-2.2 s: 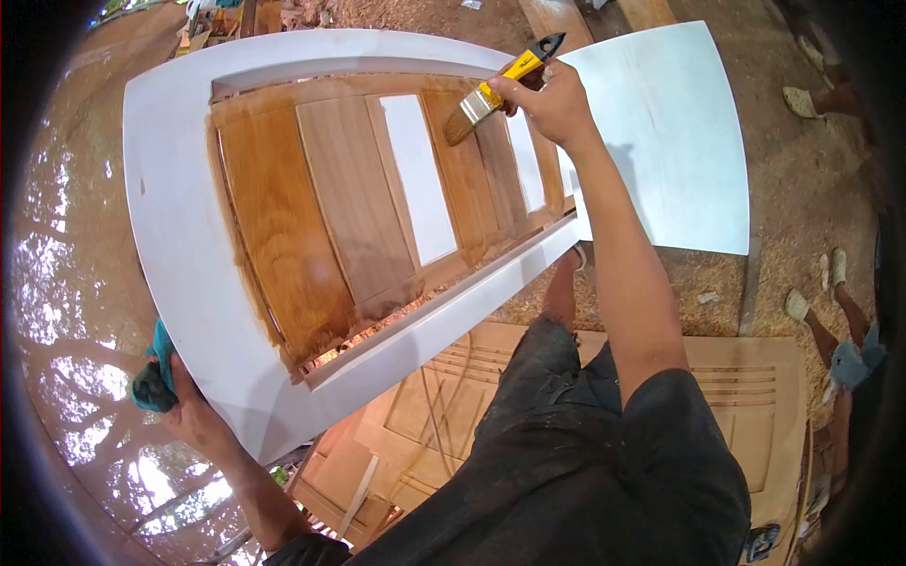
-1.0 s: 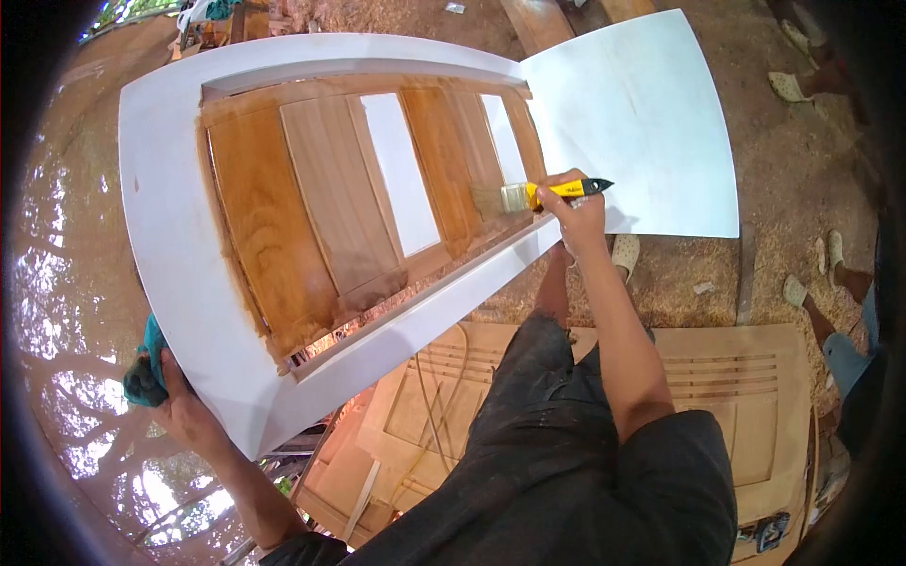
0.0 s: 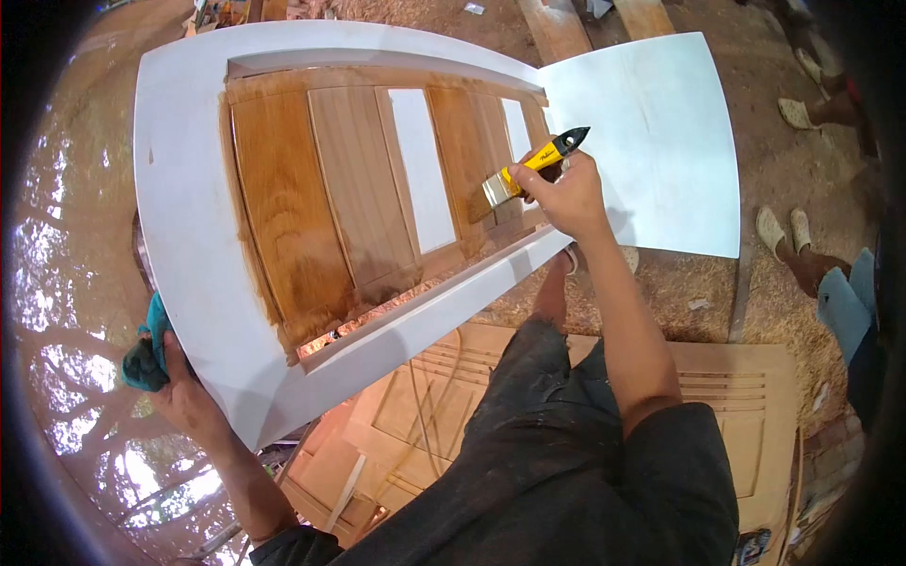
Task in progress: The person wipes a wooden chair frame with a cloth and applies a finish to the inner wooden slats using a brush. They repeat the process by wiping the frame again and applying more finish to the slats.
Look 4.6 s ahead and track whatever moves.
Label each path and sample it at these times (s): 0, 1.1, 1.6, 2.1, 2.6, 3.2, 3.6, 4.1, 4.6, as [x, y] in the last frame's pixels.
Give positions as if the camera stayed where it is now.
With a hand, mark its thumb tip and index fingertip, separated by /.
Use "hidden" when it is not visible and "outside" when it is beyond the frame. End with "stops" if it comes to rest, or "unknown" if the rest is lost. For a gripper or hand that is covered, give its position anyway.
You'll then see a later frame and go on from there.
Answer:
yellow-handled paintbrush: [527, 171] [522, 96] [543, 134] [548, 206] [507, 149] [493, 75] [498, 45] [529, 79] [560, 99]
right hand: [514, 172]/[527, 168] [517, 86]/[522, 88] [538, 128]/[544, 131] [539, 205]/[549, 200] [492, 151]/[512, 148] [482, 68]/[496, 77] [492, 38]/[503, 46] [536, 78]/[535, 72] [562, 99]/[565, 90]

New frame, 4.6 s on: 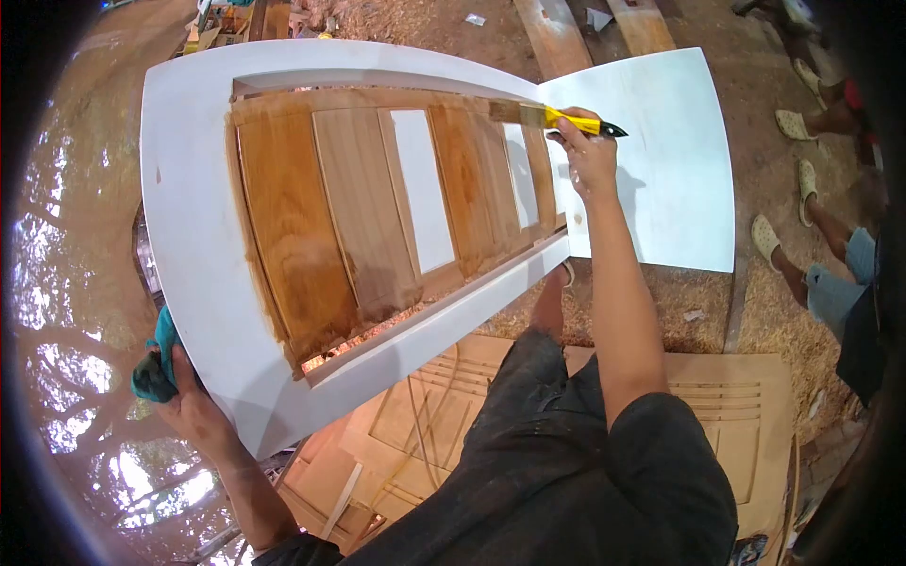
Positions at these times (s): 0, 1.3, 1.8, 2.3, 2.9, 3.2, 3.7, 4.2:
yellow-handled paintbrush: [558, 120] [515, 118] [522, 109] [519, 108] [501, 118] [546, 198] [500, 163] [555, 139]
right hand: [560, 120]/[563, 112] [511, 128]/[511, 112] [518, 116]/[520, 101] [513, 120]/[515, 103] [496, 128]/[492, 111] [530, 206]/[525, 186] [495, 173]/[486, 155] [547, 150]/[552, 131]

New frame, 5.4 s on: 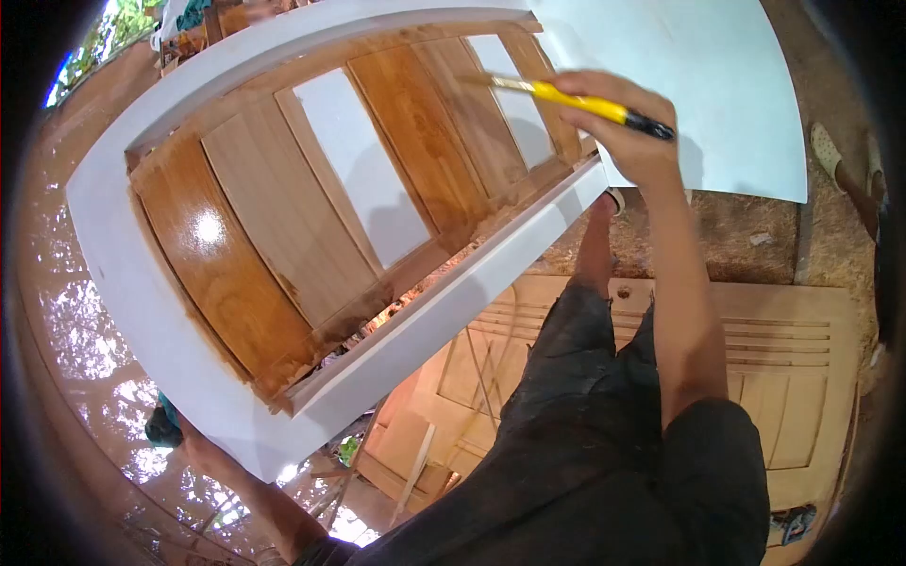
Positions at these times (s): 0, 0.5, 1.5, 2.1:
yellow-handled paintbrush: [566, 98] [556, 156] [549, 173] [571, 225]
left hand: [175, 405]/[186, 401] [178, 406]/[184, 404] [187, 411]/[164, 398] [182, 409]/[160, 397]
right hand: [563, 117]/[559, 84] [557, 166]/[548, 143] [553, 186]/[544, 163] [575, 237]/[562, 218]

